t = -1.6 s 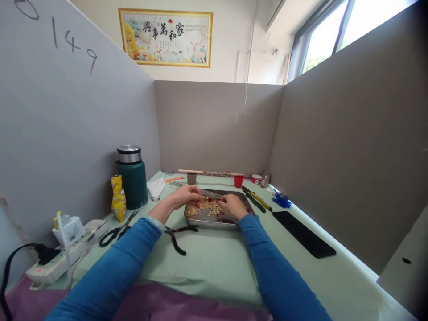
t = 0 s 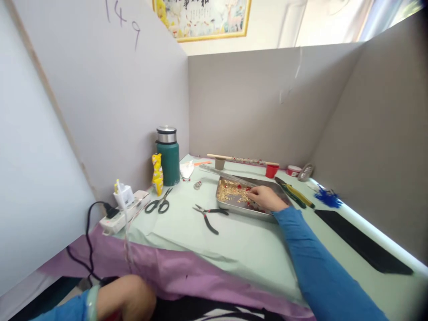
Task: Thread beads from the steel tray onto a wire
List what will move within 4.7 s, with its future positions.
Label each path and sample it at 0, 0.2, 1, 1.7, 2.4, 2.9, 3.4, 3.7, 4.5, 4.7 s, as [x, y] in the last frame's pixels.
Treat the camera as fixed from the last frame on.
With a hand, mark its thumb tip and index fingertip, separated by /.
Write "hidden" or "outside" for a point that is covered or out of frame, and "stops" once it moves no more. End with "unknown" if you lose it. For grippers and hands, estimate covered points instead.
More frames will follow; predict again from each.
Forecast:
right hand: [248, 194]/[251, 200] [248, 198]/[249, 204] [250, 199]/[244, 201] [247, 199]/[242, 201] [258, 189]/[257, 185] [258, 184]/[256, 186] [266, 179]/[266, 181] [285, 178]/[284, 180] [243, 188]/[244, 194] [246, 184]/[245, 192]

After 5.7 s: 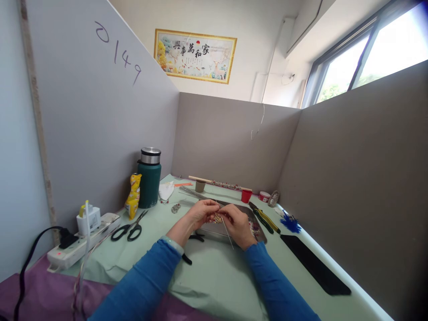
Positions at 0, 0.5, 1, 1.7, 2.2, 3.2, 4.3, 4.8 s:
thin metal wire: [225, 224] [219, 209] [220, 209] [220, 207] [223, 204] [216, 200] stops
left hand: [221, 207]/[219, 208] [221, 210]/[220, 210] [222, 210]/[220, 210] [223, 208]/[220, 210] [223, 209]/[224, 211] [217, 197]/[220, 199] [218, 201]/[218, 207] [217, 199]/[218, 201]
right hand: [223, 214]/[218, 214] [221, 214]/[219, 217] [223, 213]/[221, 217] [223, 212]/[224, 219] [220, 215]/[221, 222] [209, 223]/[210, 229] [259, 208]/[261, 212] [258, 217]/[264, 215]

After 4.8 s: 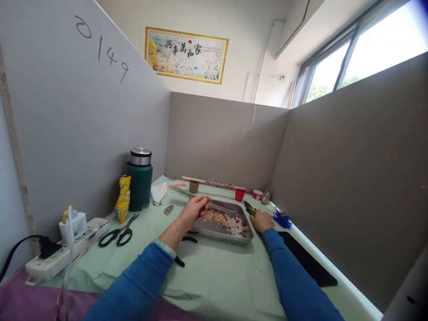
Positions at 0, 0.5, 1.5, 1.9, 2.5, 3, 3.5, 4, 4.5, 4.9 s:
yellow and green handled pliers: [253, 212] [263, 193] [205, 221] [207, 228] [206, 233] [211, 235] [212, 237] [214, 238] [216, 237] [222, 236]
thin metal wire: [209, 200] [206, 198] [213, 203] [214, 207] [213, 209] [215, 211] [215, 215] stops
left hand: [210, 199]/[211, 201] [206, 194]/[213, 201] [215, 206]/[211, 213] [215, 212]/[214, 218] [215, 212]/[216, 219] [216, 216]/[217, 223] [219, 222]/[215, 225] stops
right hand: [252, 215]/[257, 213] [268, 193]/[256, 191] [230, 232]/[222, 219] [228, 234]/[223, 228] [227, 236]/[222, 230] [227, 242]/[222, 236] [227, 245]/[222, 239] [228, 246]/[223, 240] [228, 248]/[223, 232] [229, 252]/[227, 250]

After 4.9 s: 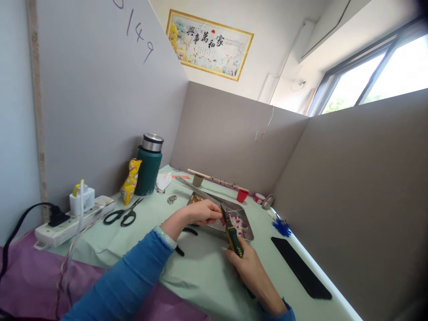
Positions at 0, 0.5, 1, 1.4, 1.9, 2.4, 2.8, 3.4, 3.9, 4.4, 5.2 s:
yellow and green handled pliers: [231, 234] [235, 235] [241, 238] [240, 234] [229, 248] [250, 229] [259, 221] [262, 226] [267, 233] stops
thin metal wire: [223, 213] [223, 212] [225, 213] [224, 210] [227, 213] [220, 197] [230, 247] [225, 236] [231, 224] [232, 223] [221, 209]
left hand: [226, 217]/[221, 223] [226, 216]/[223, 223] [227, 216]/[224, 224] [222, 211]/[218, 219] [225, 218]/[224, 219] [220, 197]/[220, 200] [229, 248]/[229, 253] [222, 240]/[221, 245] [229, 229]/[228, 233] [231, 232]/[227, 235] [221, 203]/[219, 206]
right hand: [230, 250]/[227, 247] [231, 252]/[229, 249] [231, 253]/[229, 247] [232, 250]/[230, 248] [233, 269]/[229, 261] unknown

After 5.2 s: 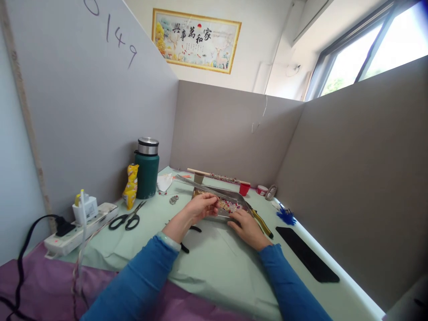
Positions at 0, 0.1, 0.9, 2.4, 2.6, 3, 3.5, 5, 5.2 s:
left hand: [220, 198]/[218, 202] [218, 197]/[218, 200] [226, 192]/[228, 194] [220, 194]/[223, 195] [222, 197]/[227, 197] [226, 204]/[232, 196] [229, 214]/[236, 198] [225, 197]/[226, 202] [227, 201]/[226, 202]
right hand: [230, 220]/[228, 218] [229, 221]/[227, 223] [224, 203]/[223, 211] [227, 202]/[224, 204] [224, 200]/[222, 205] [227, 202]/[224, 200] [226, 207]/[224, 210] stops

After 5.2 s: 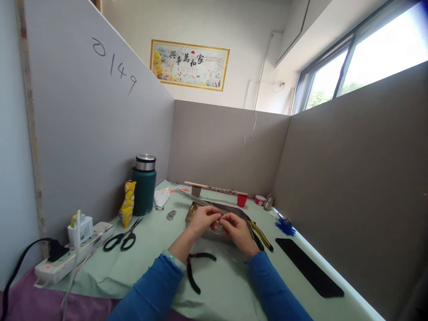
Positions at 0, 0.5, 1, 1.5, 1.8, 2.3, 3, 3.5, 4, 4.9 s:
thin metal wire: [221, 217] [221, 217] [222, 217] [220, 218] [223, 216] [226, 222] [226, 227] [223, 220] [221, 219] [222, 213]
left hand: [223, 214]/[222, 215] [223, 214]/[223, 215] [223, 213]/[223, 216] [218, 218]/[222, 219] [222, 217]/[224, 223] [226, 223]/[225, 231] [229, 233]/[227, 236] [223, 223]/[224, 230] [224, 214]/[225, 216] [219, 208]/[221, 211]
right hand: [221, 220]/[221, 223] [222, 219]/[220, 220] [222, 220]/[220, 222] [223, 221]/[220, 222] [225, 217]/[224, 219] [228, 220]/[222, 219] [227, 223]/[229, 227] [224, 218]/[228, 224] [222, 219]/[223, 224] [227, 214]/[228, 216]

